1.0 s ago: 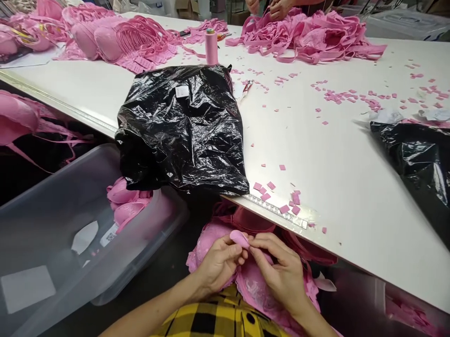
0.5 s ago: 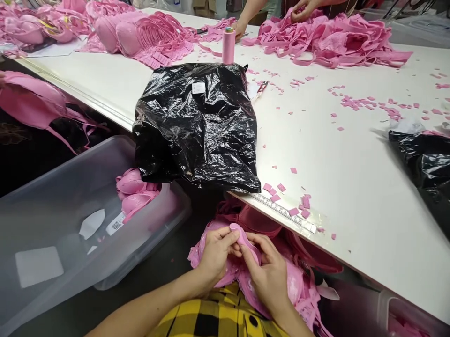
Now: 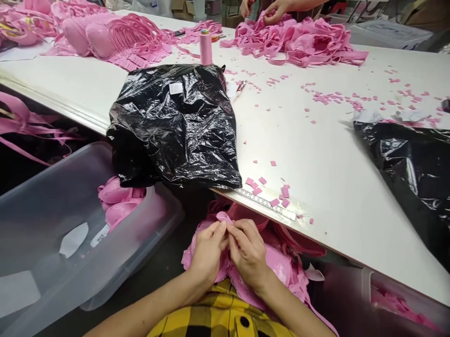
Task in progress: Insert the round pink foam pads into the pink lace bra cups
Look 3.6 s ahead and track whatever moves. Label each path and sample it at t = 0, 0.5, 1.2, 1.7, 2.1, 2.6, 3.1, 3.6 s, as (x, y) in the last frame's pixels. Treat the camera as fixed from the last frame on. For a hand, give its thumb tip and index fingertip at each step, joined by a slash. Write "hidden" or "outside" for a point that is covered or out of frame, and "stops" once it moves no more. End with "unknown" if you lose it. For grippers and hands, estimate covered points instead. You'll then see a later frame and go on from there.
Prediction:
round pink foam pad: (224, 219) (223, 219) (228, 220) (233, 249) (228, 245) (232, 236) (233, 239) (226, 239)
left hand: (232, 222)/(234, 225) (231, 222)/(229, 226) (230, 218)/(229, 216) (244, 237)/(238, 236) (238, 234)/(242, 234) (231, 240)/(238, 236) (232, 252)/(237, 243) (229, 240)/(233, 242)
right hand: (232, 231)/(224, 227) (228, 243)/(220, 227) (225, 251)/(213, 240) (240, 246)/(233, 240) (239, 237)/(239, 240) (244, 240)/(243, 242) (244, 243)/(243, 243) (236, 239)/(237, 242)

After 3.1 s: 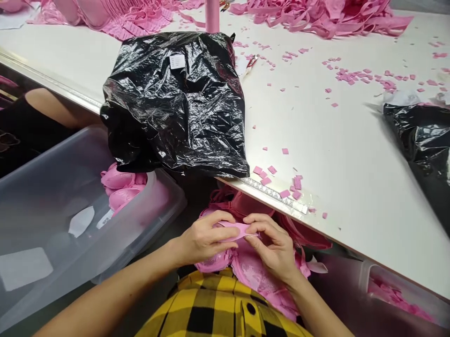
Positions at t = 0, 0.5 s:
left hand: (235, 243)/(241, 235) (232, 232)/(237, 234)

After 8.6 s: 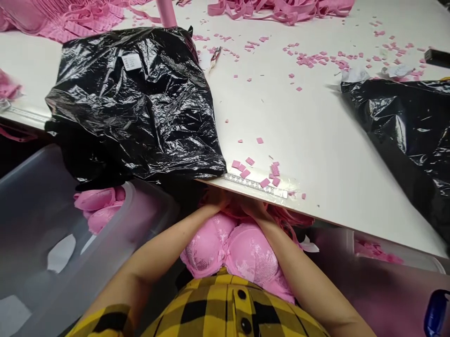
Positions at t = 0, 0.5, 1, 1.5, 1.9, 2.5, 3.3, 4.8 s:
left hand: (232, 185)/(237, 179) (233, 189)/(233, 185) (228, 191)/(231, 191) (223, 216)/(229, 218) (223, 218)/(230, 220) (227, 209)/(234, 207) (227, 210)/(235, 206) (230, 214)/(238, 212)
right hand: (232, 191)/(233, 183) (234, 200)/(232, 193) (229, 213)/(223, 215) (234, 216)/(233, 214) (232, 213)/(231, 212) unknown

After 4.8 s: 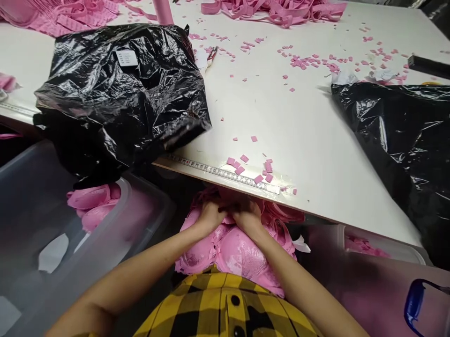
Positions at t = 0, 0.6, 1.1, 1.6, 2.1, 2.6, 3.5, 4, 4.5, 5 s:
pink lace bra: (225, 239) (227, 236) (228, 235) (228, 237) (229, 234) (232, 227) (244, 226) (248, 227) (251, 226) (244, 226)
left hand: (226, 211)/(234, 209) (231, 205)/(231, 201) (239, 201)/(234, 205) (234, 208)/(236, 207) (232, 206)/(231, 210) (230, 204)/(229, 204) (242, 215)/(241, 199) (240, 220)/(236, 217) (237, 214)/(230, 216) (227, 209)/(225, 213)
right hand: (235, 204)/(232, 206) (237, 206)/(232, 203) (241, 207)/(235, 210) (239, 210)/(236, 212) (236, 210)/(232, 212) (245, 211)/(239, 211) (256, 211)/(255, 211) (268, 210)/(265, 209) (275, 205)/(276, 198) (266, 211)/(267, 214)

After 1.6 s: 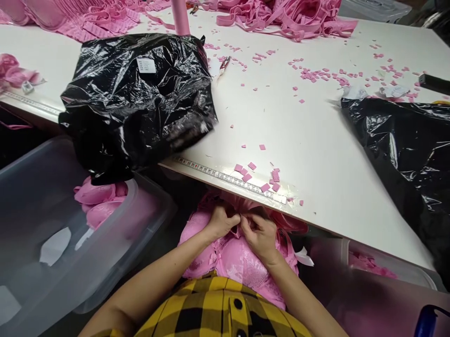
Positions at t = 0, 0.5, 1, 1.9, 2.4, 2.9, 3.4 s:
pink lace bra: (230, 243) (231, 240) (235, 233) (247, 234) (251, 235) (255, 234) (247, 233)
left hand: (238, 215)/(239, 213) (235, 212)/(235, 216) (234, 210)/(232, 210) (247, 222)/(245, 206) (244, 227)/(240, 224) (242, 221)/(234, 222) (231, 215)/(229, 219)
right hand: (243, 217)/(240, 219) (241, 217)/(236, 219) (249, 218)/(242, 218) (261, 219)/(259, 219) (272, 219)/(269, 218) (280, 215)/(281, 208) (271, 219)/(271, 223)

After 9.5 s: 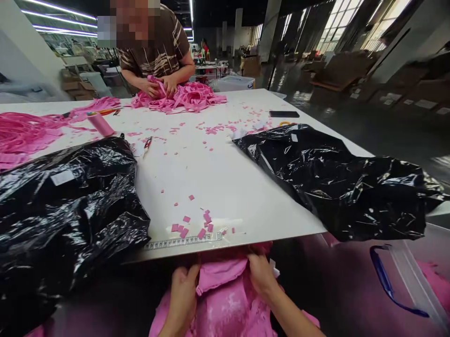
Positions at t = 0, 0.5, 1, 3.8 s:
pink lace bra: (221, 277) (218, 289) (210, 297) hidden
left hand: (198, 261)/(188, 282) (202, 278)/(194, 276) (193, 280)/(198, 280) unknown
right hand: (239, 244)/(230, 241) (236, 272)/(242, 278) (230, 278)/(241, 297) unknown

